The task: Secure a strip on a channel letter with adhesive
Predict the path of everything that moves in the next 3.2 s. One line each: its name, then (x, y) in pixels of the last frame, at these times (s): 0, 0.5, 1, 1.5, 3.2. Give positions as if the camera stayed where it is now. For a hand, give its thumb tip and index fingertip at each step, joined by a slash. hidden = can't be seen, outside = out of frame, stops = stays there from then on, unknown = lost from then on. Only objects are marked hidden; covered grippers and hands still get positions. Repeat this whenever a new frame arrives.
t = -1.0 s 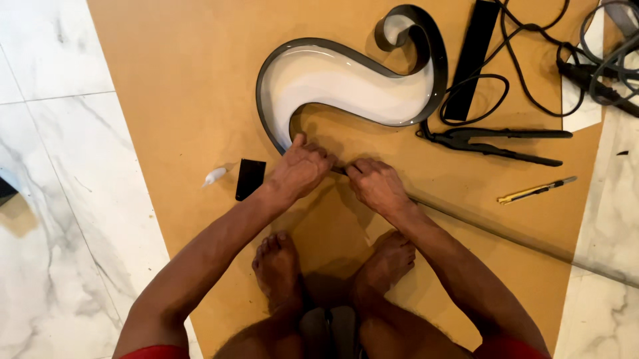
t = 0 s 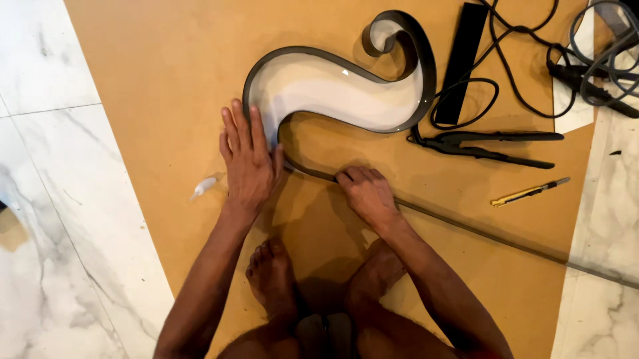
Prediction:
S-shaped white channel letter with black sides: (342, 95) (339, 96) (329, 99) (328, 98) (355, 100)
black corded flat iron: (591, 90) (591, 90) (591, 90) (591, 90) outside
left hand: (281, 145)/(256, 107) (283, 131)/(269, 98) (276, 142)/(277, 123) (276, 139)/(278, 124) (317, 153)/(302, 120)
right hand: (345, 181)/(341, 179) (386, 145)/(395, 119) (394, 144)/(391, 125) (458, 156)/(450, 127) outside

